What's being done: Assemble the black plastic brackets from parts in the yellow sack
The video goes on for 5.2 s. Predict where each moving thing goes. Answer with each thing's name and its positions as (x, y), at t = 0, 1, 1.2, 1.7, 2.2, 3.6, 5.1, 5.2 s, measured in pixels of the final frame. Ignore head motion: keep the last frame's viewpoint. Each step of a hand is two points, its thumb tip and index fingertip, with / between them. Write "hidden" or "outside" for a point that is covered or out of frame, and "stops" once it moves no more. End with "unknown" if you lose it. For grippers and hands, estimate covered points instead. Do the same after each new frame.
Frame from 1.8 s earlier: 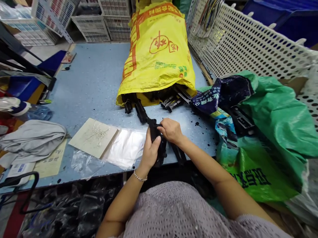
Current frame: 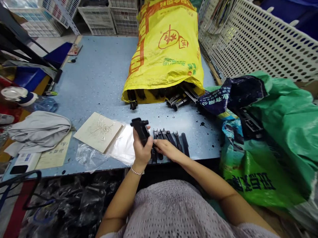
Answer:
black plastic bracket: (142, 132) (149, 142) (150, 141) (151, 138) stops
black plastic bracket: (177, 101) (176, 99) (179, 99) (162, 137) (158, 137) (166, 131) (128, 146) (121, 149)
left hand: (149, 137)/(144, 128) (150, 138)/(144, 131) (153, 138)/(149, 132) (154, 133)/(167, 133) (156, 132)/(162, 134) (141, 146)/(139, 144) (140, 166)/(141, 150) (132, 179)/(135, 164)
right hand: (154, 140)/(159, 149) (176, 107)/(172, 105) (183, 98)/(184, 94) (166, 118)/(160, 117) (161, 118)/(163, 120) (169, 134)/(166, 129) (138, 155)/(139, 158) (137, 164)/(134, 164)

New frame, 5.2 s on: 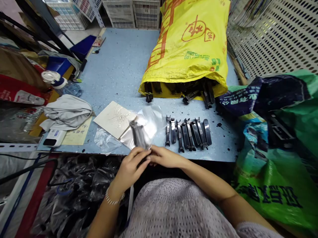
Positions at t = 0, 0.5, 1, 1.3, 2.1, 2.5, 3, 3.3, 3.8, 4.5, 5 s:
black plastic bracket: (184, 136) (184, 136) (184, 136) (184, 136) (184, 136) (184, 136) (184, 136) (184, 136) (184, 136) (184, 133) (167, 131)
black plastic bracket: (170, 131) (170, 131) (170, 129) (180, 124) (175, 113) (176, 114) (184, 114) (185, 132) (179, 119) hidden hidden
clear plastic bag: hidden (157, 125) (157, 116) (156, 118) (156, 121) (157, 126) (161, 127) (169, 115) (170, 120) hidden hidden
left hand: (145, 166)/(150, 152) (114, 175)/(116, 173) (155, 123)/(156, 120) (159, 123)/(159, 125) (163, 129)/(161, 128) (160, 128)/(156, 129) (150, 127)/(156, 126) (159, 127)/(163, 117) (172, 144)/(180, 133) (132, 168)/(132, 171) (145, 137)/(140, 137)
right hand: (151, 153)/(147, 152) (174, 136)/(174, 134) (169, 137)/(172, 126) (182, 131)/(179, 125) (172, 128)/(170, 130) (172, 128)/(169, 128) (180, 126)/(179, 128) (182, 144)/(178, 144) (174, 135)/(173, 124) (187, 139)/(188, 134) (169, 139)/(165, 136)

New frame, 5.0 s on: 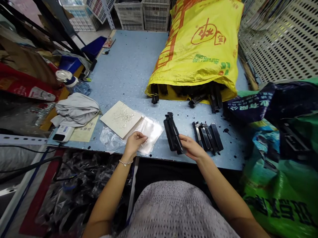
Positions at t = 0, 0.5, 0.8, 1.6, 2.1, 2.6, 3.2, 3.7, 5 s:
black plastic bracket: (173, 134) (159, 145) (152, 135) hidden hidden hidden hidden hidden hidden
black plastic bracket: (202, 136) (202, 136) (202, 136) (200, 137) (179, 131) (158, 144) hidden hidden hidden
black plastic bracket: (215, 138) (215, 138) (215, 138) (215, 138) (215, 138) (215, 138) (215, 138) (214, 138) (155, 130)
left hand: (149, 138)/(144, 137) (138, 136)/(142, 127) (152, 157)/(158, 143) (138, 163)/(138, 166) (149, 133)/(145, 134) (140, 137)/(143, 124) (108, 178)/(109, 175) (108, 163)/(103, 169) (149, 145)/(155, 132)
right hand: (174, 142)/(170, 138) (162, 150)/(157, 144) (155, 144)/(154, 134) (199, 139)/(199, 137) (179, 140)/(175, 137) (163, 151)/(158, 144) (154, 158)/(150, 153) (217, 131)/(203, 124) (159, 142)/(161, 129)

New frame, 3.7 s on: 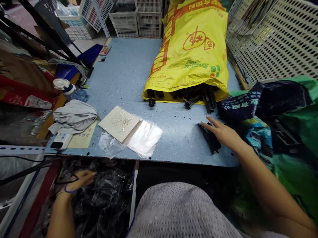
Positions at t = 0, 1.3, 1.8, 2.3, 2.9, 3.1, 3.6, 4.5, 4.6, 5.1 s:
black plastic bracket: (210, 138) (150, 133) (89, 194) hidden hidden hidden hidden hidden hidden hidden
black plastic bracket: (152, 99) (152, 99) (152, 99) (152, 99) (152, 99) (151, 97) (183, 116) (202, 104) (200, 106) (213, 128)
clear plastic bag: hidden (150, 131) (136, 173) hidden hidden hidden hidden hidden hidden hidden
left hand: (108, 168)/(102, 175) (148, 148)/(153, 135) (128, 177)/(129, 166) (64, 167)/(59, 168) (147, 129)/(149, 126) (158, 99)/(152, 95) (180, 122)/(182, 118) (195, 113)/(194, 105) (192, 117)/(192, 109) (189, 112)/(185, 117)
right hand: (213, 131)/(199, 125) (157, 144)/(159, 132) (150, 168)/(142, 161) (153, 155)/(150, 154) (159, 142)/(157, 142) (170, 136)/(167, 136) (189, 114)/(186, 112) (194, 118)/(190, 126) (200, 110)/(194, 118) (191, 101)/(192, 104)

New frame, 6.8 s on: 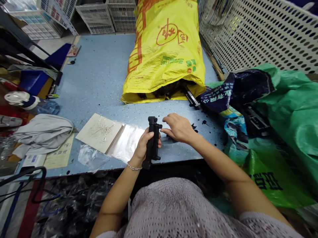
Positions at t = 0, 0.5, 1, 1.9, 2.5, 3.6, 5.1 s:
black plastic bracket: (193, 130) (193, 130) (193, 130) (193, 130) (193, 130) (193, 130) (180, 141)
black plastic bracket: (152, 141) (145, 138) (158, 140) (162, 145) (162, 145) (163, 142) (178, 133)
black plastic bracket: (191, 98) (191, 98) (192, 92) (149, 131) (148, 141) hidden (169, 140)
black plastic bracket: hidden hidden hidden hidden (167, 91) (171, 129) (155, 140)
left hand: (152, 131)/(157, 131) (147, 128)/(151, 129) (156, 135)/(156, 127) (152, 125)/(153, 125) (148, 135)/(147, 130) (169, 144)/(162, 126) (154, 134)/(151, 127)
right hand: (161, 131)/(163, 128) (157, 141)/(160, 144) (186, 103)/(183, 104) (158, 133)/(157, 136) (166, 103)/(165, 104) (175, 129)/(174, 125) (184, 143)/(187, 142)

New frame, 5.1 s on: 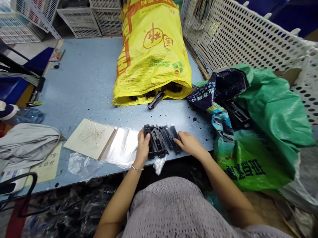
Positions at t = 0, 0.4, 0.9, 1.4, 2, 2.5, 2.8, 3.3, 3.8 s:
black plastic bracket: (173, 139) (178, 130) stops
black plastic bracket: (149, 141) (154, 139) (152, 134) stops
black plastic bracket: (156, 100) (154, 102) (138, 125) (131, 130) (146, 139) (143, 135) (175, 130) (144, 134) (127, 131)
clear plastic bag: (160, 164) (160, 164) (160, 164) (160, 164) (160, 164) (160, 164) (169, 160) (127, 144) (118, 155)
left hand: (147, 135)/(144, 128) (152, 132)/(145, 124) (145, 123)/(142, 116) (136, 127)/(127, 117) (147, 137)/(142, 129) (140, 134)/(128, 127) (168, 166)/(170, 163) (113, 152)/(108, 152) (118, 166)/(116, 165)
right hand: (177, 140)/(180, 139) (159, 100)/(154, 98) (150, 115)/(146, 116) (143, 138)/(149, 140) (147, 92)/(152, 85) (150, 150)/(147, 134) (179, 138)/(173, 135) (153, 141)/(145, 140) (133, 133)/(124, 137)

